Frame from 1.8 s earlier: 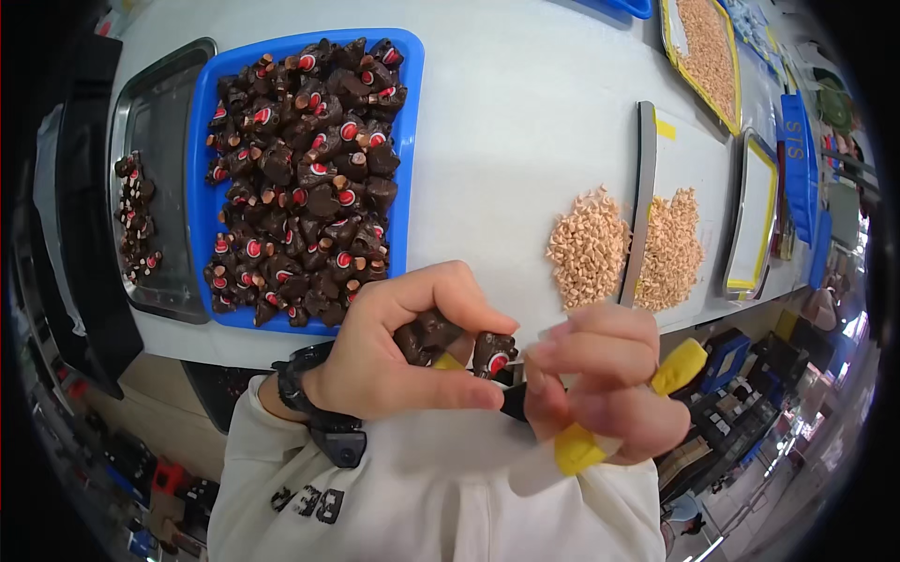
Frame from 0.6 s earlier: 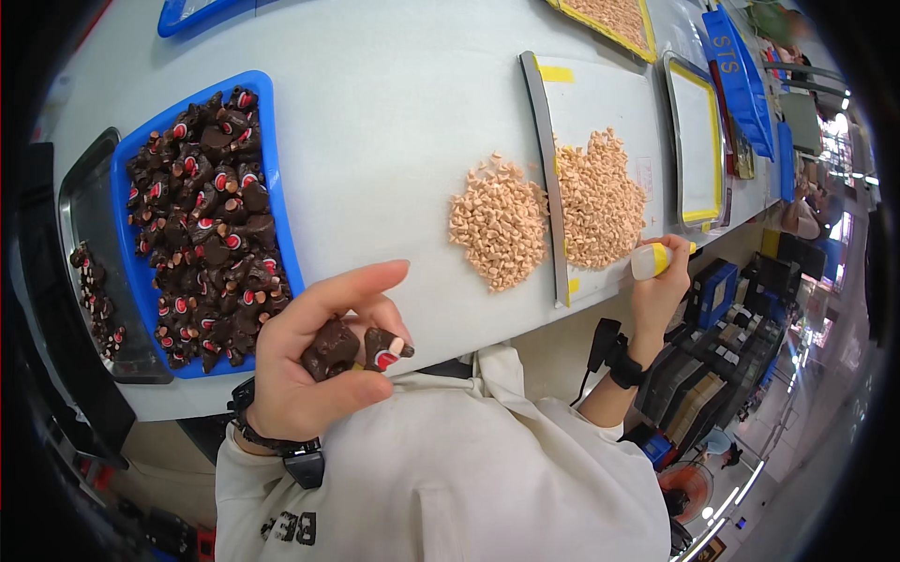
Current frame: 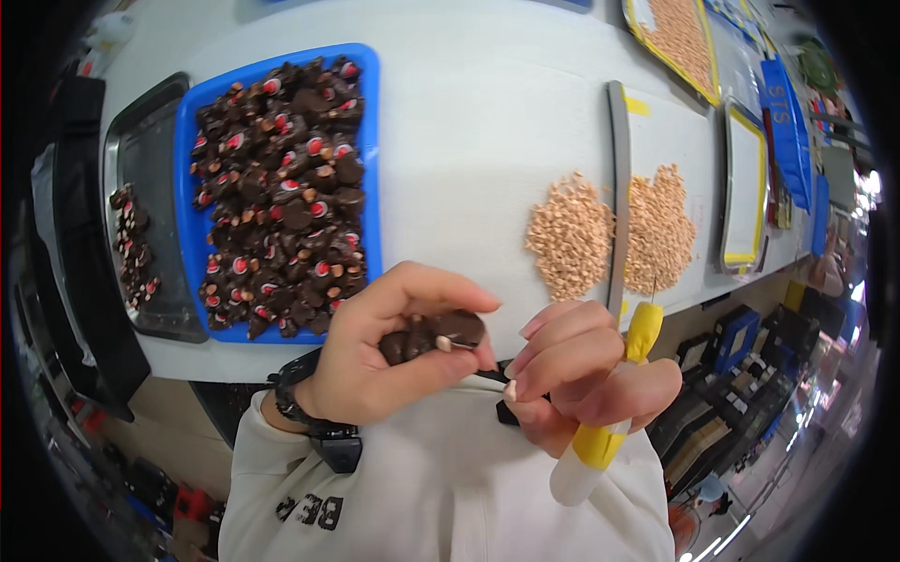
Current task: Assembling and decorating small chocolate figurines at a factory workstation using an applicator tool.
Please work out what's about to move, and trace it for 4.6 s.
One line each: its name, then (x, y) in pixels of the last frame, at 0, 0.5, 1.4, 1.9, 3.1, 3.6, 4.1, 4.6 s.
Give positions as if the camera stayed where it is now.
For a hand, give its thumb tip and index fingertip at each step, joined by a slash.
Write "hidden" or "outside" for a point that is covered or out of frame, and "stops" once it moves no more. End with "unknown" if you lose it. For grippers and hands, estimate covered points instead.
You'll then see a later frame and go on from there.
glue applicator bottle with yellow tape: (605, 421) (581, 408) (578, 379) (574, 385) (571, 412) (552, 416) (572, 401) (594, 449)
brown figurine with red emblem: (458, 332) (462, 350) (462, 347) (446, 328) (459, 334) (459, 330) (473, 298) hidden
tiny beige figurine part: (510, 391) (484, 370) (479, 364) (497, 328) (488, 326) hidden hidden hidden
left hand: (465, 367)/(479, 304) (458, 386)/(458, 328) (459, 378)/(461, 323) (450, 361)/(445, 301) (466, 372)/(451, 310) (448, 366)/(445, 318) (441, 330)/(462, 309) (262, 426)/(264, 343)
right hand: (500, 398)/(563, 416) (472, 389)/(553, 400) (468, 379)/(552, 351) (487, 337)/(538, 362) (497, 341)/(559, 371) (490, 346)/(539, 372) (510, 339)/(538, 370) (502, 394)/(558, 419)

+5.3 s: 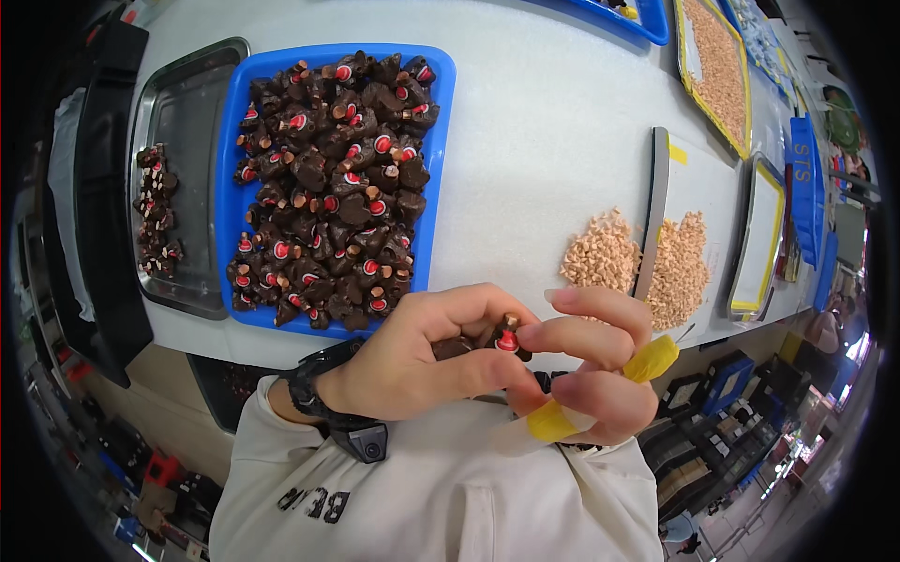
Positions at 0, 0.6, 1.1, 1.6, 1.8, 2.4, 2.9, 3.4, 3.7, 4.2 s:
glue applicator bottle with yellow tape: (574, 407) (648, 451) (619, 438) (620, 436) (616, 432) (592, 324) (585, 312) (579, 312) (575, 314) (617, 415)
brown figurine with red emblem: (505, 337) (497, 358) (497, 356) (493, 347) (491, 343) (489, 342) (495, 347) (503, 351) stops
left hand: (506, 361)/(525, 338) (502, 404)/(501, 313) (498, 410)/(499, 318) (494, 404)/(491, 305) (494, 399)/(491, 300) (496, 393)/(493, 301) (501, 394)/(497, 308) (507, 402)/(518, 317) (504, 406)/(523, 333) (515, 409)/(520, 338)
right hand: (504, 368)/(539, 387) (613, 536)/(668, 405) (640, 521)/(584, 374) (654, 512)/(586, 372) (647, 511)/(569, 368) (584, 319)/(585, 300) (581, 309)/(579, 288) (588, 313)/(575, 289) (584, 314)/(570, 290) (547, 362)/(588, 389)

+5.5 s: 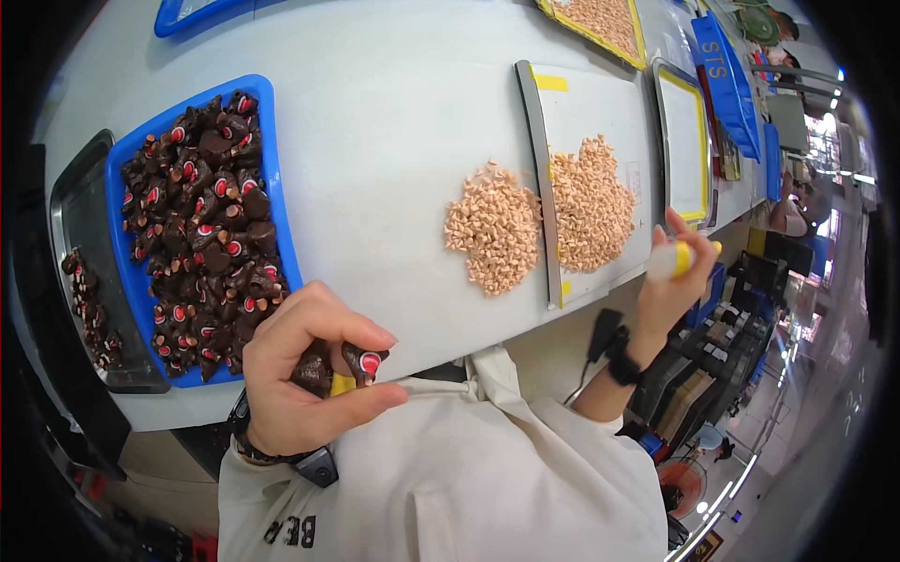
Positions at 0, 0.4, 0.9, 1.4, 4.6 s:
glue applicator bottle with yellow tape: (675, 260) (673, 260) (522, 373) (524, 357) hidden
brown figurine with red emblem: (363, 362) (395, 359) (424, 416) (417, 413) hidden
brown figurine with red emblem: (314, 371) (338, 367) (368, 399) (361, 396) hidden
left hand: (404, 392)/(383, 335) (421, 398)/(399, 281) (433, 459)/(445, 321) (434, 454)/(437, 299) (171, 438)/(188, 384)
right hand: (665, 225)/(684, 231) (654, 232)/(673, 233) (439, 360)/(464, 357) (439, 342)/(467, 346) (520, 524)/(516, 524)

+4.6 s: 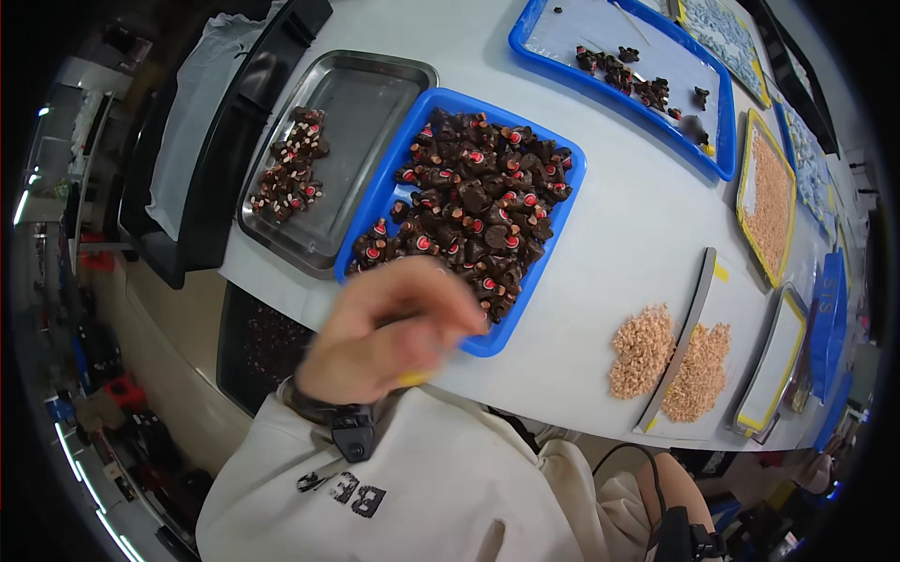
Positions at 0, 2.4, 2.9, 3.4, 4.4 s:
brown figurine with red emblem: hidden (568, 326) (574, 322) (590, 347) (587, 355)
left hand: (439, 304)/(473, 287) (563, 296)/(597, 318) (573, 319)/(608, 317) (574, 341)/(612, 329) (572, 367)/(600, 338)

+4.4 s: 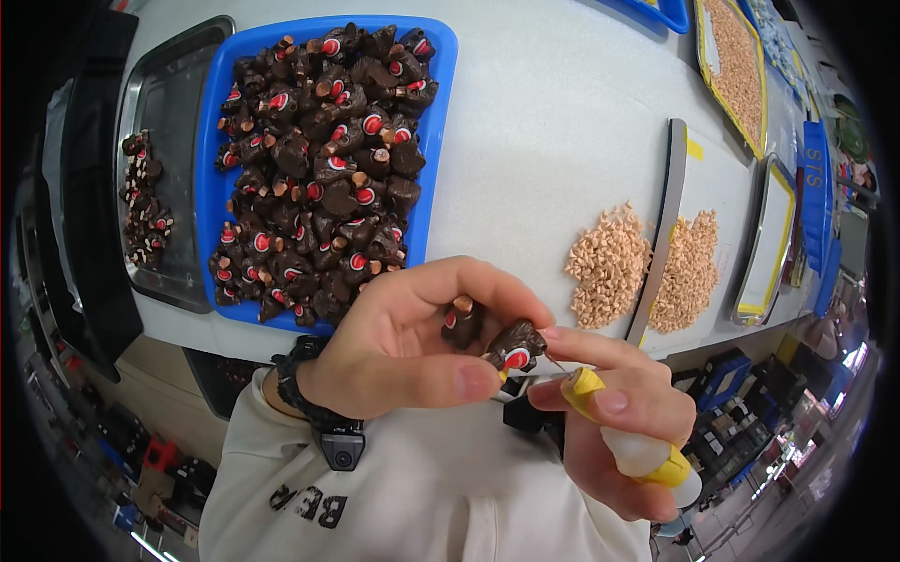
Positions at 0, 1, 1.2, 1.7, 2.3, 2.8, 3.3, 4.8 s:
glue applicator bottle with yellow tape: (636, 450) (626, 437) (683, 471) (592, 303) (643, 439) (614, 429) (718, 320) (640, 393)
brown figurine with red emblem: (515, 348) (511, 330) (482, 305) (502, 331) (519, 376) (502, 368) (474, 334) (509, 384)
brown figurine with red emblem: (461, 322) (456, 312) (429, 291) (451, 309) (472, 348) (467, 353) (441, 305) hidden
left hand: (487, 384)/(534, 306) (488, 365)/(520, 287) (462, 355)/(493, 265) (477, 369)/(512, 284) (495, 400)/(552, 346) (493, 410)/(530, 356) (479, 391)/(468, 271) (496, 400)/(501, 396)
right hand: (664, 526)/(609, 397) (659, 516)/(592, 386) (656, 454)/(664, 408) (593, 303)/(587, 276) (527, 411)/(596, 444) (528, 405)/(573, 422) (712, 307)/(728, 303) (529, 389)/(628, 351)

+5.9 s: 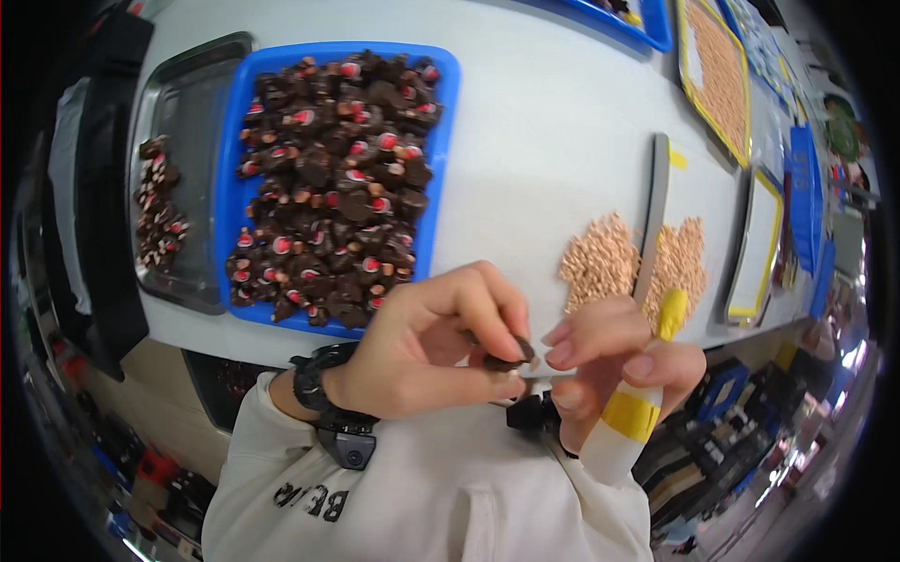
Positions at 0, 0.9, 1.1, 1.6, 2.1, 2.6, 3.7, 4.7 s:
glue applicator bottle with yellow tape: (636, 400) (685, 412) (609, 454) (578, 412) (622, 413) (639, 430) (636, 422) (625, 212)
brown figurine with red emblem: (506, 355) (178, 168) stops
brown figurine with red emblem: hidden (158, 285) (508, 353) (503, 317) (524, 336) (519, 335) (515, 324) (509, 324)
left hand: (510, 393)/(502, 361) (152, 271)/(161, 205) (473, 332)/(535, 301) (504, 329)/(552, 308) (494, 358)/(539, 299) (485, 381)/(528, 307) (485, 357)/(516, 282) (476, 371)/(515, 267)
right hand: (536, 383)/(634, 361) (628, 425)/(685, 366) (509, 399)/(595, 403) (501, 366)/(540, 378) (529, 375)/(614, 374) (634, 527)/(616, 371) (659, 491)/(589, 370) (634, 219)/(630, 189)

